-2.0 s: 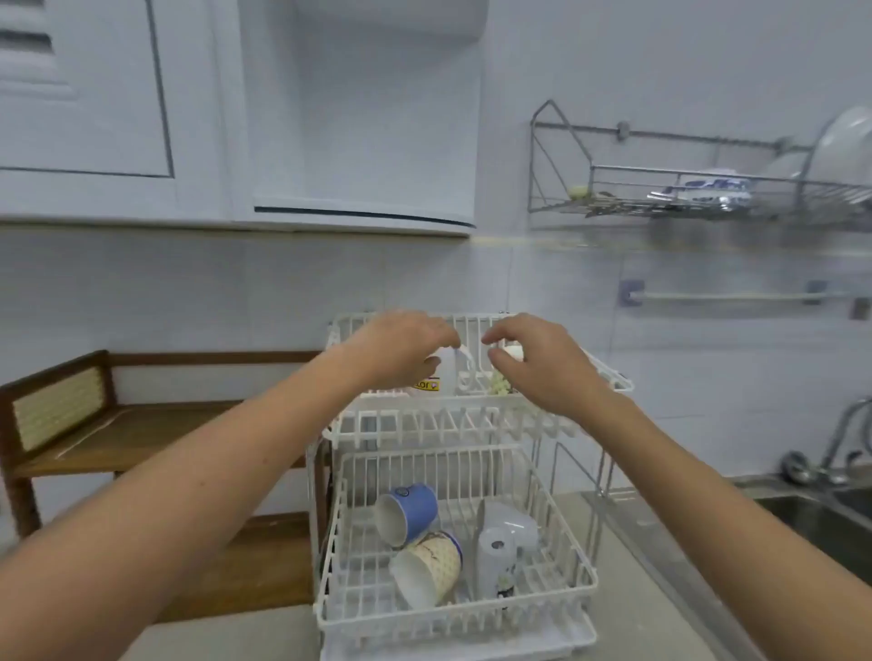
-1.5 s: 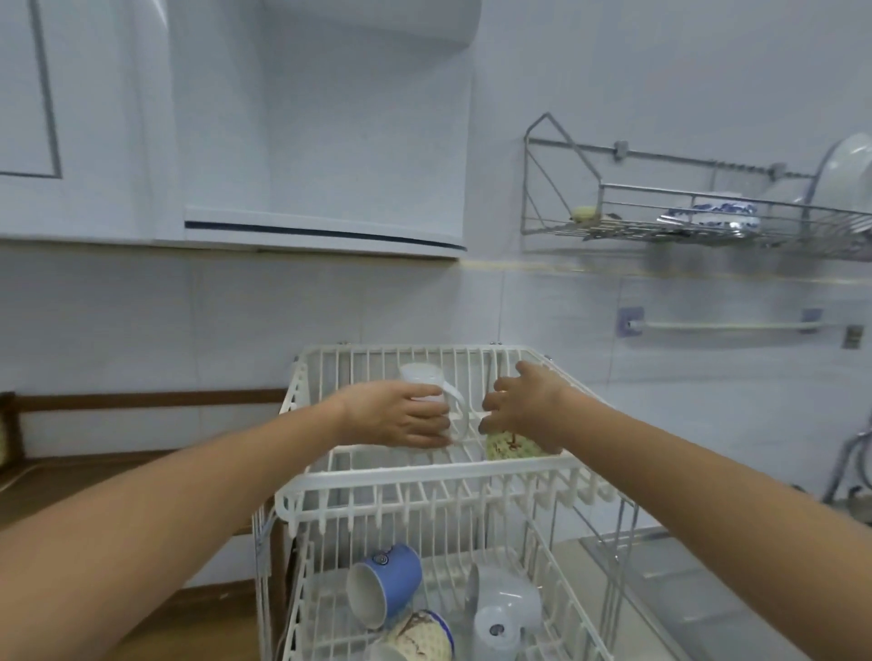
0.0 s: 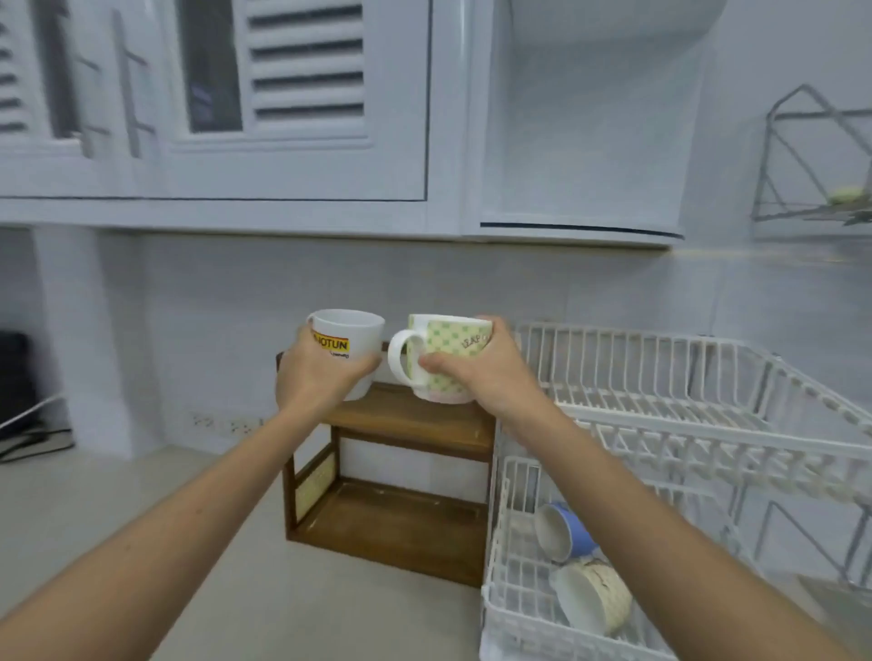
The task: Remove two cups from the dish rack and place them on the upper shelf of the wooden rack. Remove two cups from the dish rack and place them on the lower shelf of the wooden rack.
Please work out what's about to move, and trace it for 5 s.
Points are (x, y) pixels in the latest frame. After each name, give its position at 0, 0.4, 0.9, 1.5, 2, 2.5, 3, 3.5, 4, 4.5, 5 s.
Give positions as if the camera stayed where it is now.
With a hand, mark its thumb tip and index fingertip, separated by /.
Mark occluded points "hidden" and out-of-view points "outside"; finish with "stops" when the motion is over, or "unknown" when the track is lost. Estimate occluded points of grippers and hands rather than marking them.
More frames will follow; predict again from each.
white Jotun mug with handle: (346, 352) (326, 366) (340, 368) (346, 374) stops
green checked anchor mug: (450, 357) (406, 361) (404, 378) (408, 386) stops
cream patterned mug: (594, 597) (594, 597) (594, 597) (594, 597) (594, 597) (594, 597) (603, 585) (598, 558) (475, 615) (334, 516) (342, 495)
small white mug with red-blue logo: (678, 618) (678, 618) (678, 618) (678, 618) (678, 618) (674, 615) (670, 611) (666, 608) (596, 615) (398, 540) (394, 499)
left hand: (383, 351)/(327, 329) (354, 366)/(305, 345) (360, 371)/(326, 355) (365, 378)/(329, 359) (365, 423)/(361, 393) (533, 581)/(546, 554) (630, 617)/(572, 555) (624, 577)/(579, 521) (484, 639)/(496, 559) (346, 525)/(345, 482) (350, 504)/(346, 469)
right hand: (419, 360)/(466, 323) (374, 362)/(429, 343) (377, 379)/(425, 363) (381, 390)/(426, 374) (398, 431)/(425, 400) (615, 605)/(610, 572) (681, 617)/(647, 598) (703, 634)/(673, 565) (585, 655)/(579, 586) (372, 554)/(406, 517) (376, 506)/(410, 478)

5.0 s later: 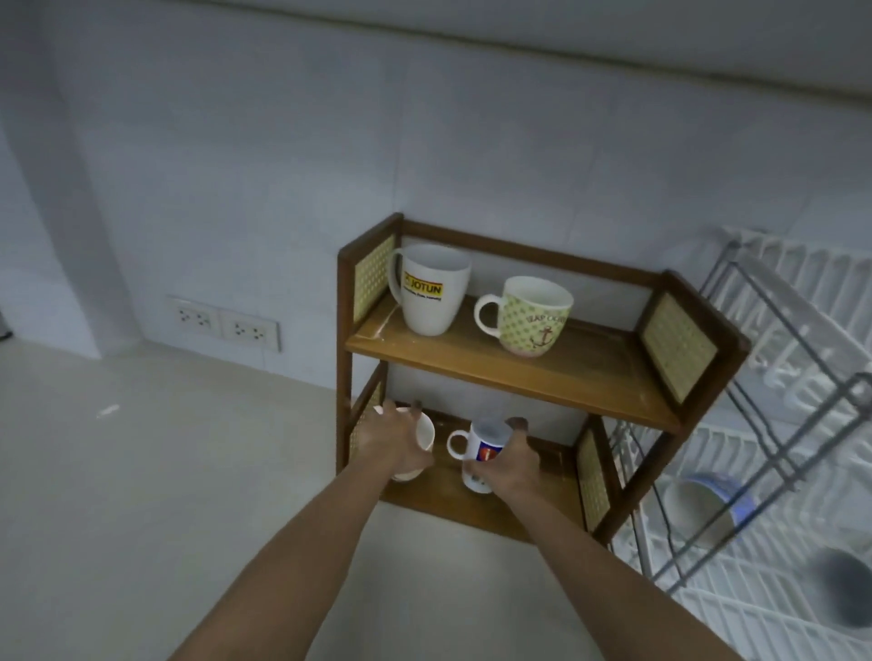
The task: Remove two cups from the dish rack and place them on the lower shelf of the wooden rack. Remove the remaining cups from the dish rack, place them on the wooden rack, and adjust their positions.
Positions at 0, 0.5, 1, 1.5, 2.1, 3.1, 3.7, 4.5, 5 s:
blue mug: (708, 508) (708, 508) (708, 508) (708, 508) (708, 508) (801, 554) outside (551, 519) (539, 499)
white Jotun mug without handle: (838, 589) (838, 589) (838, 589) (838, 589) (851, 586) (824, 570) outside (665, 383) (623, 331)
left hand: (431, 460)/(414, 407) (432, 456)/(417, 403) (432, 454)/(414, 397) (567, 552)/(571, 537) (796, 608)/(759, 528) (810, 596)/(763, 509) outside/(841, 611) (570, 534)/(527, 454) (562, 504)/(521, 428)
right hand: (464, 464)/(503, 426) (460, 470)/(496, 439) (463, 475)/(499, 445) (602, 591)/(607, 549) (867, 628)/outside (828, 615)/(832, 532) outside (598, 384)/(689, 341) (574, 317)/(646, 307)

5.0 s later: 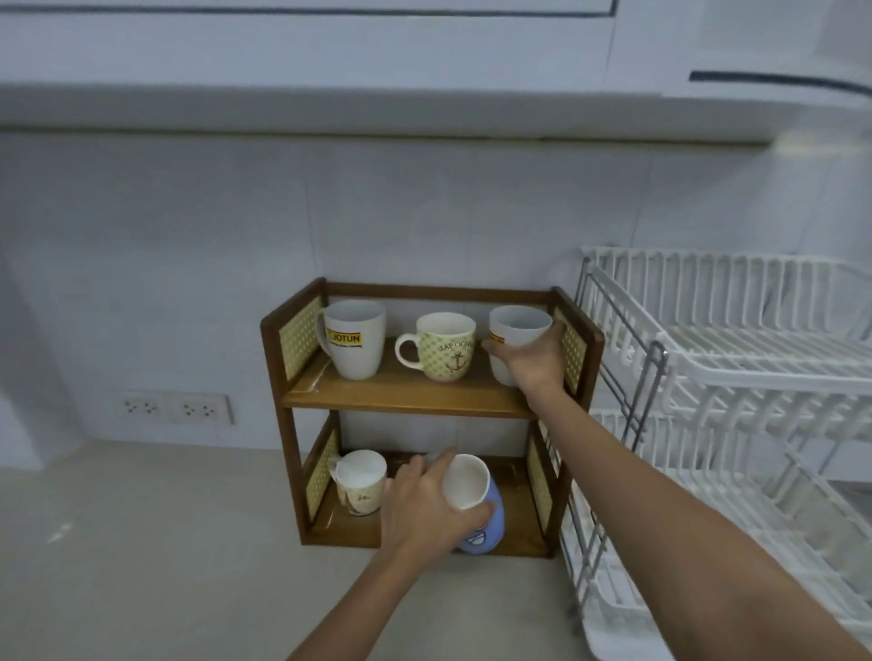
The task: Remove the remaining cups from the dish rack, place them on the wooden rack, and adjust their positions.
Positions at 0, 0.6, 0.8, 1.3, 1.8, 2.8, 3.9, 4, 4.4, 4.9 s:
blue mug: (473, 503) (486, 485) (502, 487) (512, 481) (512, 488) (503, 488) stops
left hand: (490, 502)/(452, 444) (503, 484)/(471, 435) (521, 489)/(489, 439) (534, 486)/(502, 442) (531, 497)/(498, 450) (373, 327)/(377, 284) (454, 336)/(435, 307) (462, 342)/(443, 309) (459, 341)/(446, 306) (460, 342)/(448, 302)
right hand: (478, 339)/(538, 320) (492, 604)/(498, 560) outside/(505, 623) outside/(511, 612) outside/(511, 614) (427, 337)/(423, 298) (482, 339)/(504, 307) (491, 339)/(501, 305) (540, 350)/(494, 318) (495, 340)/(495, 297)

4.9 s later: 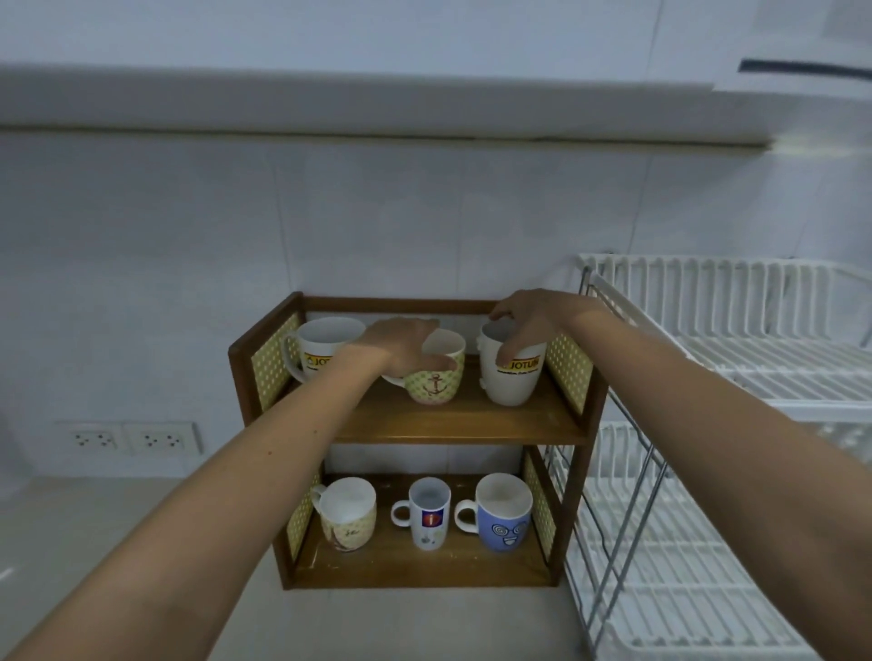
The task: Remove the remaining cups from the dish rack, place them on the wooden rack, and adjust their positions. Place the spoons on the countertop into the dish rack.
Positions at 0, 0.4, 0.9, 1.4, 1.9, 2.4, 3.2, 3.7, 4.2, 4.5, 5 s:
metal spoon: outside outside outside outside outside outside outside outside outside outside (797, 577)
left hand: (455, 362)/(438, 317) (446, 371)/(441, 332) (344, 526)/(367, 464) (363, 524)/(365, 472) (386, 509)/(378, 458) (442, 505)/(429, 471) outside/(512, 637) outside outside outside outside
right hand: (493, 359)/(489, 310) (488, 360)/(485, 317) (434, 515)/(429, 480) (421, 521)/(414, 473) (449, 515)/(451, 456) (496, 530)/(486, 476) outside/(575, 657) outside outside outside (782, 575)/(797, 574)

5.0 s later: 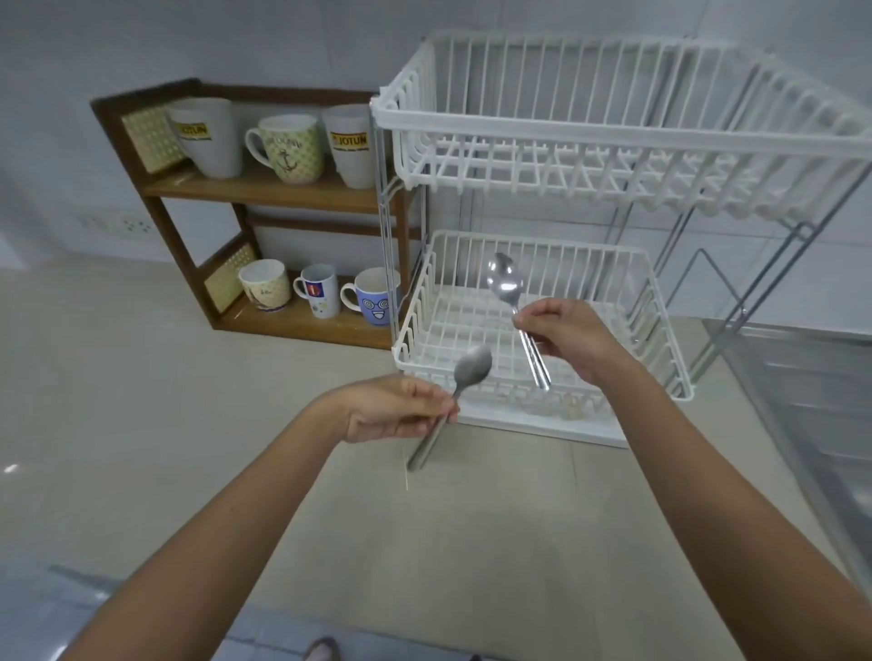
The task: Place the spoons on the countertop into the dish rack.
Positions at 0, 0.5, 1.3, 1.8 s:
metal spoon: (448, 406) (463, 325) (472, 337) (472, 333)
metal spoon: (520, 320) (503, 326) (493, 333) (492, 330)
left hand: (452, 397)/(458, 400) (466, 332)/(466, 331) (469, 338)/(465, 347) (460, 326)/(467, 322)
right hand: (514, 320)/(521, 318) (503, 331)/(506, 325) (493, 328)/(493, 324) (507, 327)/(504, 311)

